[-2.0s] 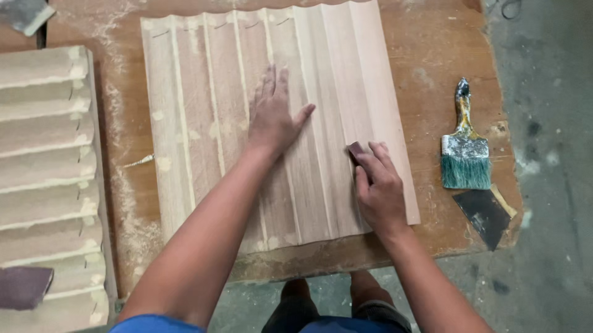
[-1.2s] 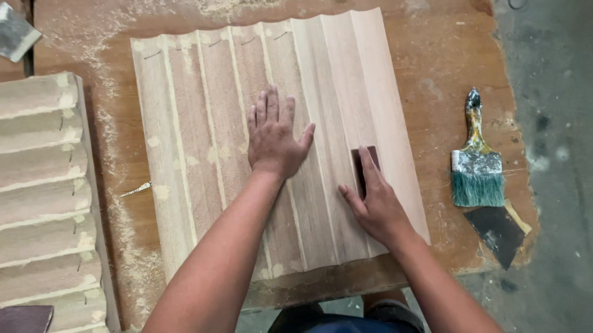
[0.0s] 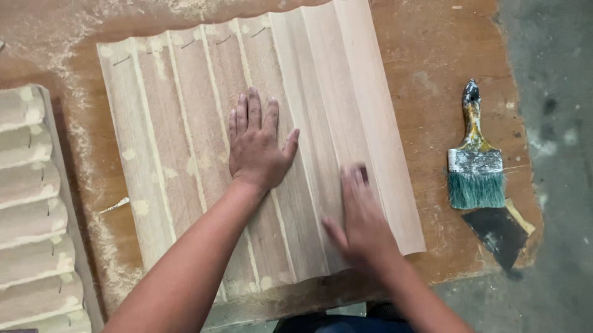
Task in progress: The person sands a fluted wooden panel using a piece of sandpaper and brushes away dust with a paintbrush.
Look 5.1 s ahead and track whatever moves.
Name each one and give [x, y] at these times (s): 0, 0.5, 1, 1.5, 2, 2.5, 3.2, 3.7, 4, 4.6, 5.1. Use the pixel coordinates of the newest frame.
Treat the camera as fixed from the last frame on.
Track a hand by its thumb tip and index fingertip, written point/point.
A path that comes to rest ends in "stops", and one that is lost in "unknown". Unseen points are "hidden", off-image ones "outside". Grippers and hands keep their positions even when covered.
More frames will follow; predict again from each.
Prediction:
folded maroon sandpaper: [359, 188] [343, 137] [347, 156] [338, 123] [338, 134] [337, 119] [367, 222] [363, 206] [342, 139] [365, 184] [370, 158]
left hand: [298, 132]/[274, 103] [299, 133]/[274, 104] [297, 131]/[274, 99] [296, 131]/[273, 103] [296, 131]/[274, 99] [297, 130]/[274, 97] [297, 131]/[275, 103] [296, 130]/[274, 103] [298, 130]/[274, 102] [430, 211]/[379, 174] [435, 185]/[386, 142]
right hand: [321, 216]/[343, 171] [343, 138]/[349, 104] [315, 192]/[337, 139] [307, 170]/[331, 114] [305, 182]/[329, 117] [308, 170]/[329, 105] [345, 294]/[354, 217] [349, 283]/[348, 200] [319, 177]/[334, 120] [339, 55]/[351, 18] [338, 59]/[352, 19]

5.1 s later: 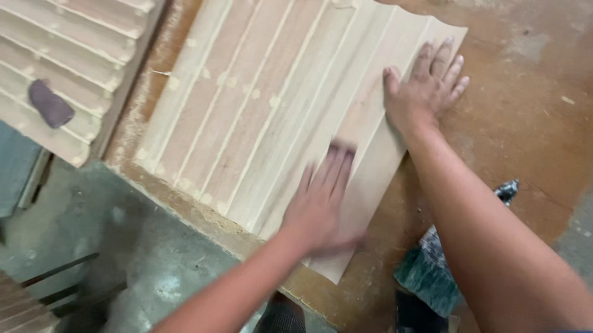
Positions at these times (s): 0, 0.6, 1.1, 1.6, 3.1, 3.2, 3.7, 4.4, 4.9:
folded maroon sandpaper: [334, 163] [307, 223] [315, 205] [330, 175] [383, 94] [409, 48] [366, 117] [353, 133] [356, 123]
left hand: [377, 234]/[350, 155] [345, 297]/[324, 218] [358, 273]/[332, 199] [373, 243]/[349, 163] [421, 129]/[403, 81] [458, 70]/[425, 33] [413, 173]/[387, 99] [400, 195]/[368, 123] [401, 183]/[370, 115]
right hand: [388, 70]/[432, 43] [389, 66]/[434, 42] [389, 69]/[432, 43] [427, 72]/[424, 61] [441, 72]/[445, 48] [444, 69]/[447, 49] [438, 76]/[444, 49] [441, 74]/[445, 46] [443, 75]/[442, 51]

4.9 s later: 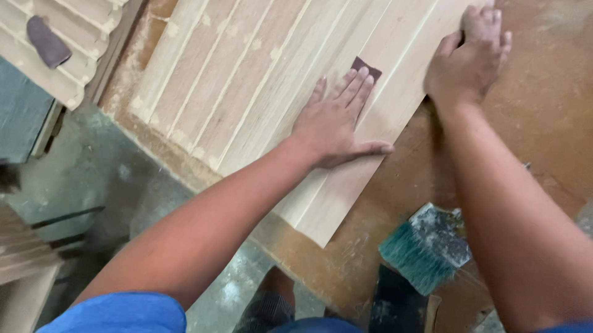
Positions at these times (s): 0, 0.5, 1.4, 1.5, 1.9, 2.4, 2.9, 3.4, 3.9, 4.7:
folded maroon sandpaper: [355, 83] [281, 215] [279, 197] [272, 204] [268, 205] [272, 201] [285, 177] [311, 138] [335, 111] [343, 122]
left hand: [394, 150]/[372, 77] [323, 270]/[301, 208] [331, 259]/[301, 187] [330, 265]/[288, 193] [316, 271]/[291, 196] [324, 264]/[299, 188] [337, 235]/[312, 163] [370, 190]/[345, 120] [388, 152]/[363, 96] [392, 195]/[361, 109]
right hand: [460, 39]/[463, 12] [451, 38]/[473, 3] [454, 38]/[464, 10] [457, 41]/[464, 12] [463, 42]/[467, 39] [468, 40]/[469, 43] [462, 37]/[459, 35] [462, 42]/[459, 32] [459, 35]/[462, 25] [449, 36]/[473, 2]

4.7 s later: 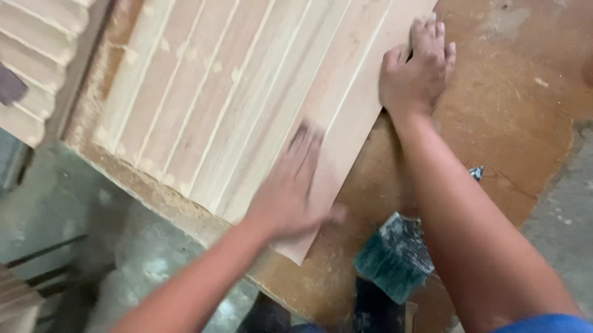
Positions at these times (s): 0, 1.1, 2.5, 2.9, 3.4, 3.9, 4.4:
folded maroon sandpaper: [302, 145] [288, 165] [278, 175] [253, 227] [261, 214] [265, 211] [227, 250]
left hand: [352, 214]/[321, 129] [341, 231]/[310, 147] [325, 233]/[301, 159] [295, 290]/[270, 221] [306, 277]/[278, 207] [305, 272]/[281, 205] [198, 254]/[224, 239]
right hand: [400, 52]/[418, 18] [402, 50]/[421, 18] [403, 50]/[419, 17] [402, 45]/[419, 13] [405, 47]/[421, 14] [405, 49]/[417, 19] [238, 241]/[248, 189]

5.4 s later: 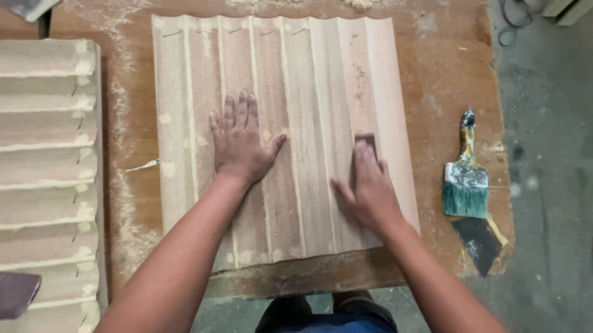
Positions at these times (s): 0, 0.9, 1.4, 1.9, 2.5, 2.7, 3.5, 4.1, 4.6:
folded maroon sandpaper: [365, 159] [379, 235] [376, 228] [371, 205] [364, 136] [363, 131] [378, 207] [383, 179] [386, 181]
left hand: [287, 135]/[252, 99] [288, 122]/[250, 85] [298, 128]/[244, 84] [297, 133]/[245, 87] stops
right hand: [329, 179]/[355, 146] [354, 274]/[374, 217] [350, 268]/[371, 207] [340, 242]/[367, 183] [330, 166]/[356, 118] [331, 155]/[358, 113] [334, 253]/[370, 200] [332, 212]/[365, 167] [338, 214]/[368, 173]

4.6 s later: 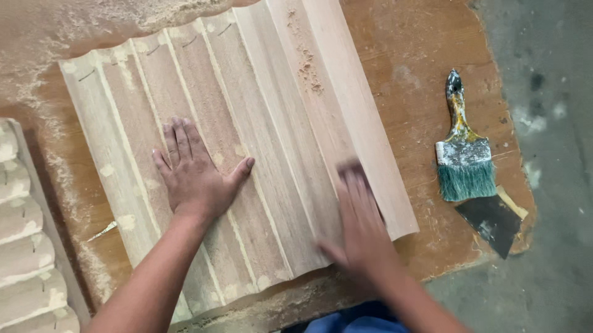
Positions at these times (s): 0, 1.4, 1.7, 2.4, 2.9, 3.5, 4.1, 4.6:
folded maroon sandpaper: [359, 190] [336, 174] [301, 90] [316, 138] [322, 145] [369, 231] [381, 219] [346, 176]
left hand: [252, 160]/[185, 121] [251, 154]/[179, 118] [252, 154]/[180, 117] [252, 151]/[177, 115] [252, 151]/[179, 116] [251, 149]/[180, 114] [405, 263]/[397, 237] [356, 188]/[347, 169]
right hand: [313, 240]/[339, 183] [314, 227]/[328, 153] [276, 143]/[290, 68] [295, 191]/[309, 117] [305, 199]/[315, 128] [350, 278]/[360, 215] [390, 220]/[388, 197] [387, 98]/[388, 64]

